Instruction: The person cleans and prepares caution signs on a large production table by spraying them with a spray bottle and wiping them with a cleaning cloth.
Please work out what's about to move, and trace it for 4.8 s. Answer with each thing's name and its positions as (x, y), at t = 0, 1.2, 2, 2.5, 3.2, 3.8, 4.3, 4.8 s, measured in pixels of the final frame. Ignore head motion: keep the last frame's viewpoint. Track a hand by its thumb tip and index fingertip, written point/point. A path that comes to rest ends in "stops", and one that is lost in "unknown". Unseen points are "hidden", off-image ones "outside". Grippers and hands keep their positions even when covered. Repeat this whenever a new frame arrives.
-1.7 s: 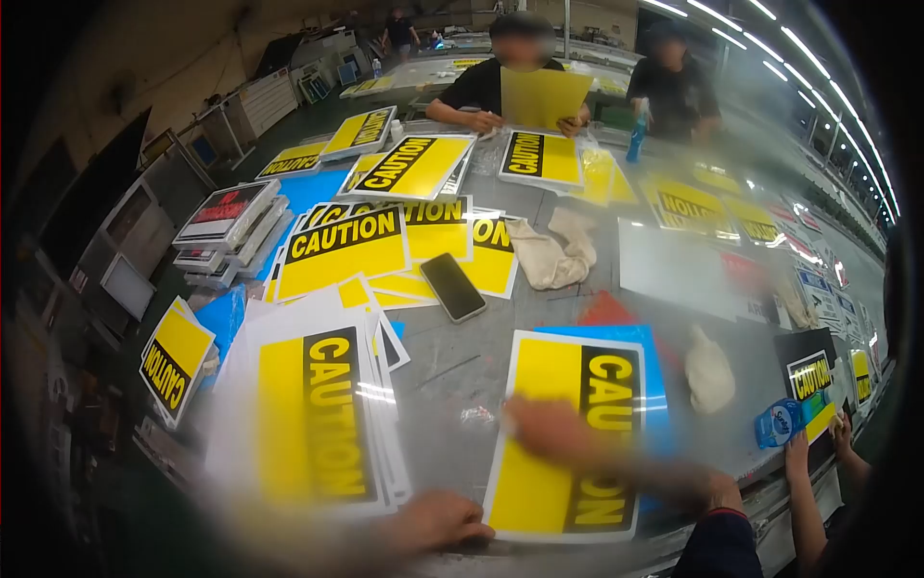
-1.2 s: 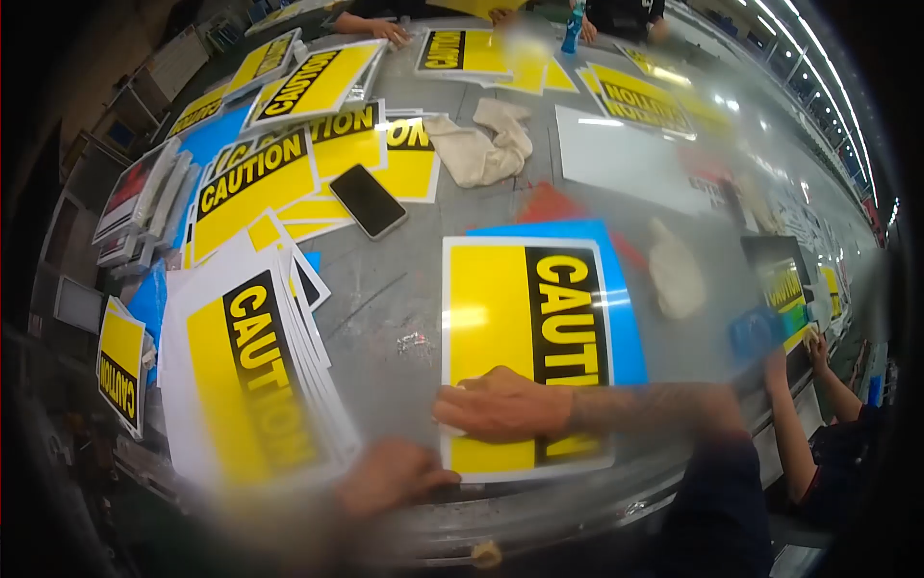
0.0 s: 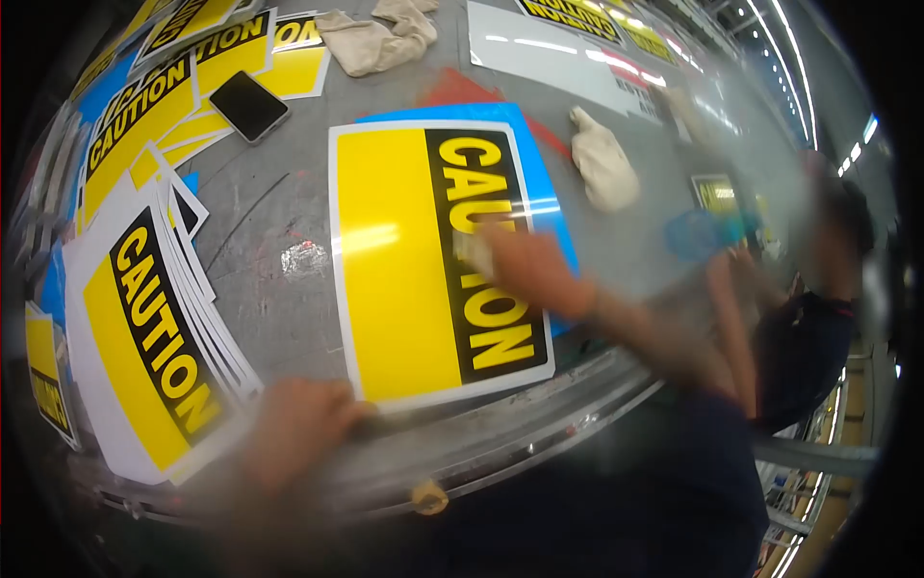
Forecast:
cream cleaning cloth: (474, 251) (458, 110) (451, 157) (364, 347) (324, 158) (480, 284) (494, 281) (520, 283)
left hand: (368, 410)/(340, 411) (368, 423)/(351, 416) (371, 412)/(341, 412) (368, 412)/(341, 410) (370, 416)/(338, 421) (382, 412)/(347, 427) (346, 422)/(335, 420) (318, 420)/(310, 414)
right hand: (473, 259)/(477, 231) (449, 107)/(462, 102) (446, 162)/(460, 150) (375, 299)/(370, 285) (318, 163)/(327, 150) (475, 294)/(473, 272) (488, 284)/(489, 263) (571, 187)/(583, 161)

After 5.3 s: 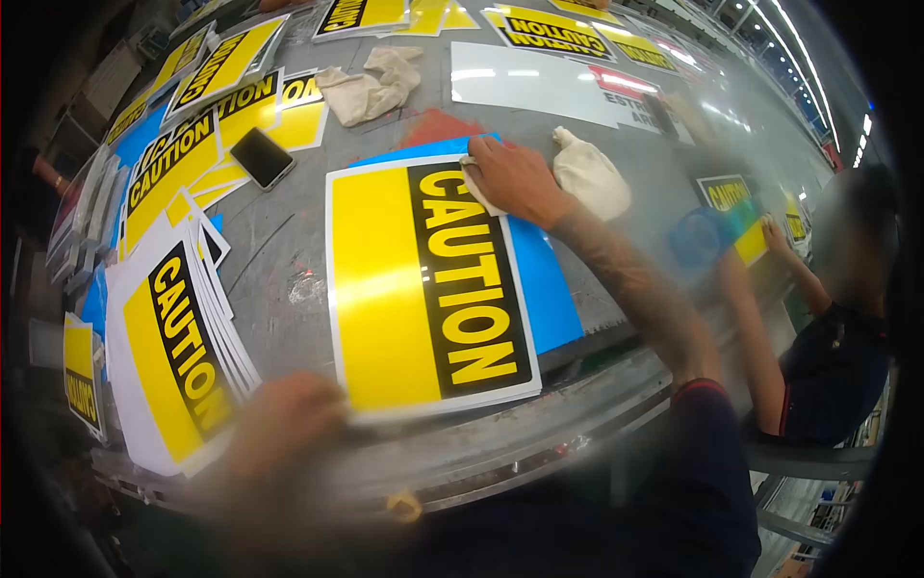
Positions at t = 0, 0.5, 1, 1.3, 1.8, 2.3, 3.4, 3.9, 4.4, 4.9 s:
yellow caution sign: (427, 286) (427, 286) (427, 286) (427, 286) (427, 286) (427, 286) (427, 286) (427, 286) (427, 286) (379, 284)
cream cleaning cloth: (481, 182) (361, 198) (409, 272) (446, 170) (470, 332) (606, 247) (564, 225) (590, 245) (575, 245) (572, 241)
left hand: (343, 418)/(340, 401) (345, 407)/(337, 394) (227, 400)/(224, 397) (282, 324)/(278, 307) (363, 186)/(354, 161) (491, 291)/(496, 265) (526, 393)/(536, 371) (526, 388)/(544, 366) (538, 396)/(552, 371) (526, 374)/(524, 363)
right hand: (471, 169)/(477, 160) (358, 208)/(361, 191) (414, 290)/(410, 275) (438, 179)/(445, 165) (455, 373)/(456, 350) (613, 204)/(597, 205) (583, 221)/(573, 203) (597, 243)/(587, 218) (582, 242)/(576, 221) (589, 233)/(577, 215)

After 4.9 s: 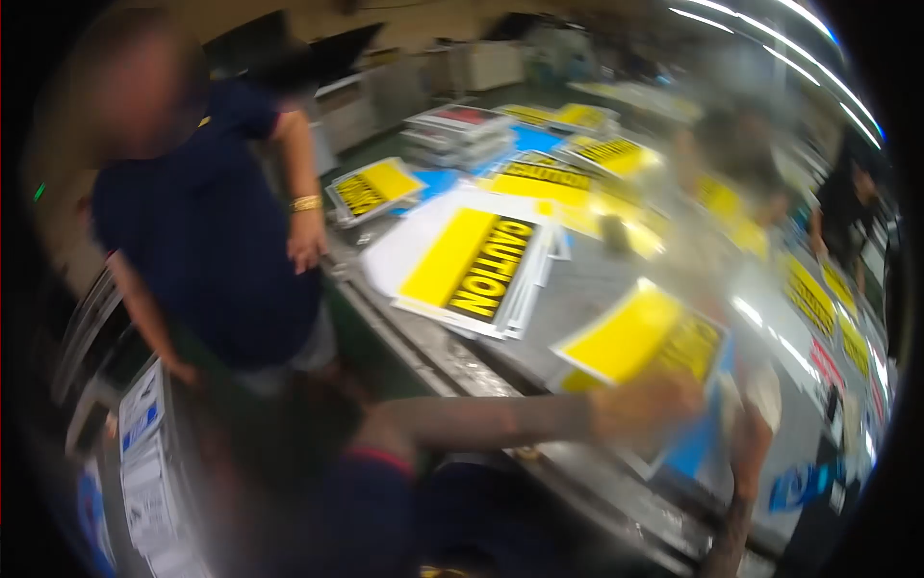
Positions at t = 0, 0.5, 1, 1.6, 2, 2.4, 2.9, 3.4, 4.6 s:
yellow caution sign: (642, 340) (579, 193) (468, 180) (549, 200) (676, 318) (666, 336) (667, 351) (658, 369) (631, 381)
cream cleaning cloth: (732, 409) (735, 402) (731, 406) (684, 410) (712, 438) stops
left hand: (680, 419)/(684, 410) (539, 116)/(532, 107) (421, 172)/(412, 169) (479, 188)/(474, 180) (652, 407)/(666, 390) (655, 445)/(680, 416) (654, 449)/(681, 421) (645, 354)/(654, 337) (488, 332)/(496, 322)
right hand: (743, 412)/(744, 398) (745, 414)/(748, 399) (742, 415)/(743, 404) (677, 426)/(694, 392) (751, 326)/(718, 294) (747, 378)/(723, 339) (756, 402)/(724, 345) (672, 428)/(719, 368) (676, 452)/(684, 417)

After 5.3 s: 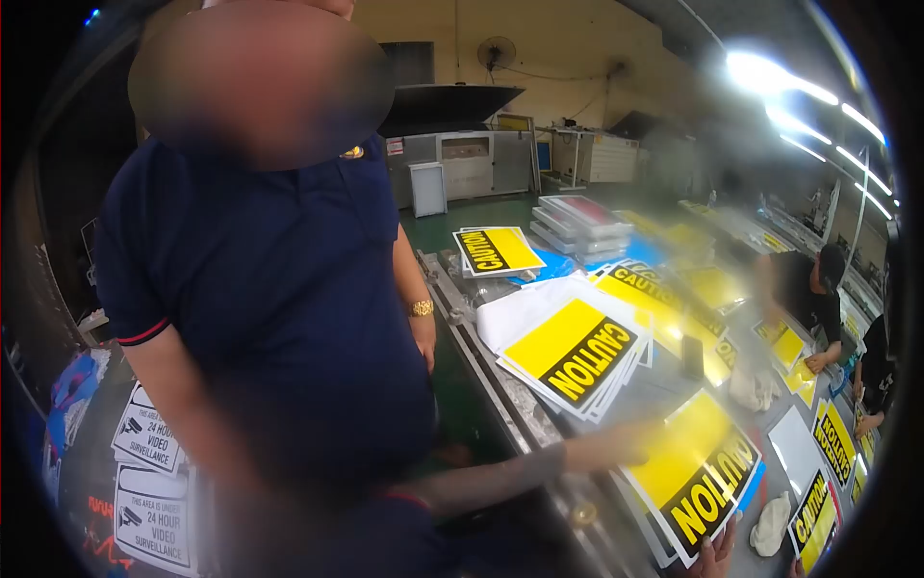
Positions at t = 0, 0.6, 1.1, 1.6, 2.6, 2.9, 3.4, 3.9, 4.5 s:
cream cleaning cloth: (737, 529) (743, 522) (738, 507) (729, 483) hidden (732, 537) (751, 504) (758, 467) (776, 487)
blue spray bottle: hidden hidden hidden hidden (774, 577) (712, 570) (740, 552) (737, 526) (740, 552)
left hand: (650, 460)/(663, 424) (645, 451)/(656, 409) (649, 463)/(662, 427) (720, 483)/(728, 464) (669, 426)/(678, 415) (614, 458)/(628, 438) (602, 468)/(626, 441) (602, 467)/(626, 438) (596, 475)/(624, 446)
right hand: (704, 547)/(724, 519) (734, 545)/(745, 533) (741, 524)/(757, 501) (722, 501)/(740, 469) (787, 551)/(796, 534) (707, 566)/(707, 541) (726, 527)/(732, 511) (731, 484)/(741, 472) (760, 497)/(768, 486)

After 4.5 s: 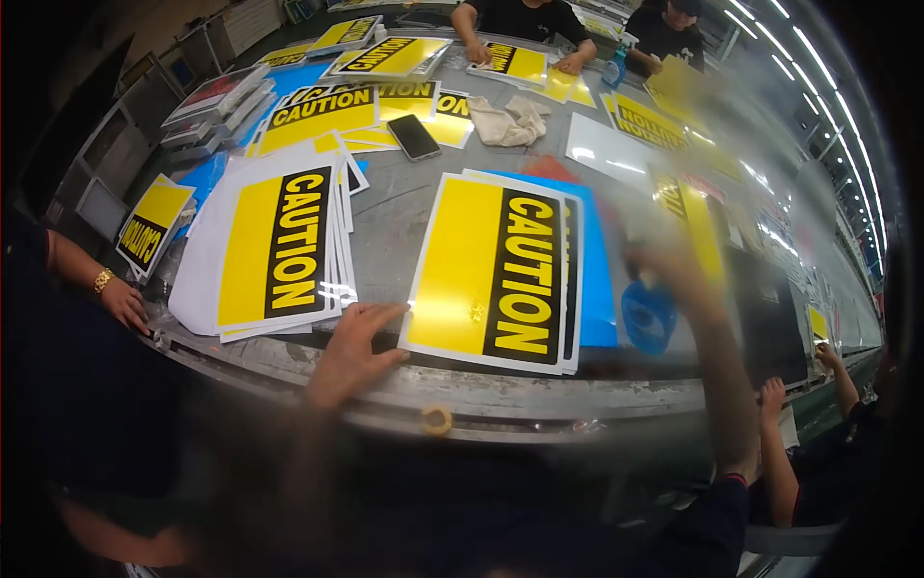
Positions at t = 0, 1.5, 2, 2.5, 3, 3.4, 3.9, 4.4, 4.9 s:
cream cleaning cloth: (645, 234) (534, 341) (516, 319) (520, 291) (534, 249) (504, 308) (537, 274) (548, 312) (563, 320)
blue spray bottle: (648, 306) (712, 319) stops
left hand: (407, 361)/(405, 307) (443, 350)/(433, 297) (445, 353)/(436, 298) (455, 366)/(441, 296) (451, 361)/(436, 299) (437, 354)/(427, 296) stops
right hand: (630, 253)/(628, 231) (540, 349)/(529, 307) (523, 335)/(517, 297) (533, 293)/(517, 263) (537, 267)/(528, 243) (522, 315)/(502, 294) (541, 312)/(517, 284) (565, 326)/(539, 297) (576, 334)/(554, 308)

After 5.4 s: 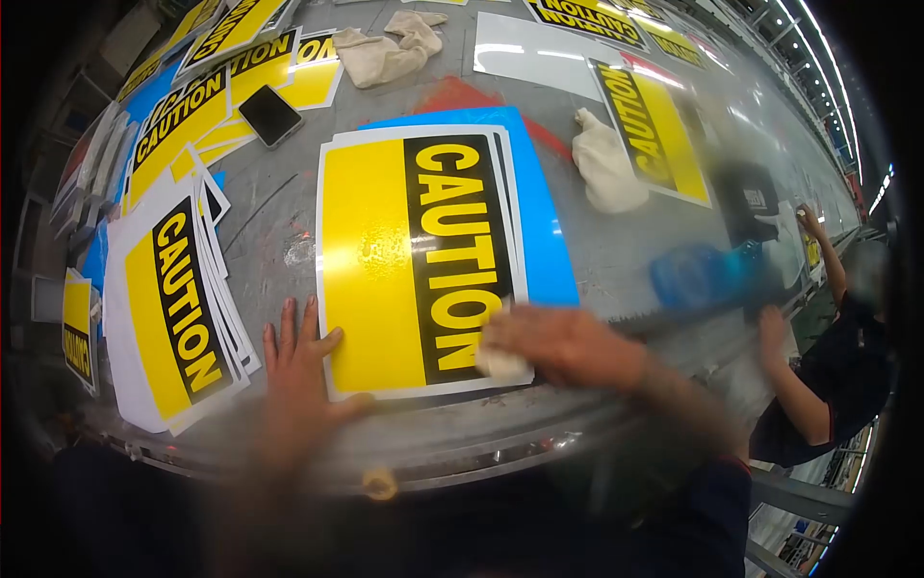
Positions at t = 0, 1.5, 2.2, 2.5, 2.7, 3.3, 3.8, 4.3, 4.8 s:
cream cleaning cloth: (502, 351) (472, 270) (469, 155) (427, 167) (435, 150) (380, 305) (397, 189) (344, 188) (330, 147)
right hand: (524, 353)/(486, 336) (490, 288)/(474, 278) (468, 176)/(461, 150) (430, 196)/(414, 171) (433, 164)/(421, 136) (410, 301)/(370, 274) (415, 241)/(379, 214) (364, 202)/(333, 185) (341, 167)/(324, 148)

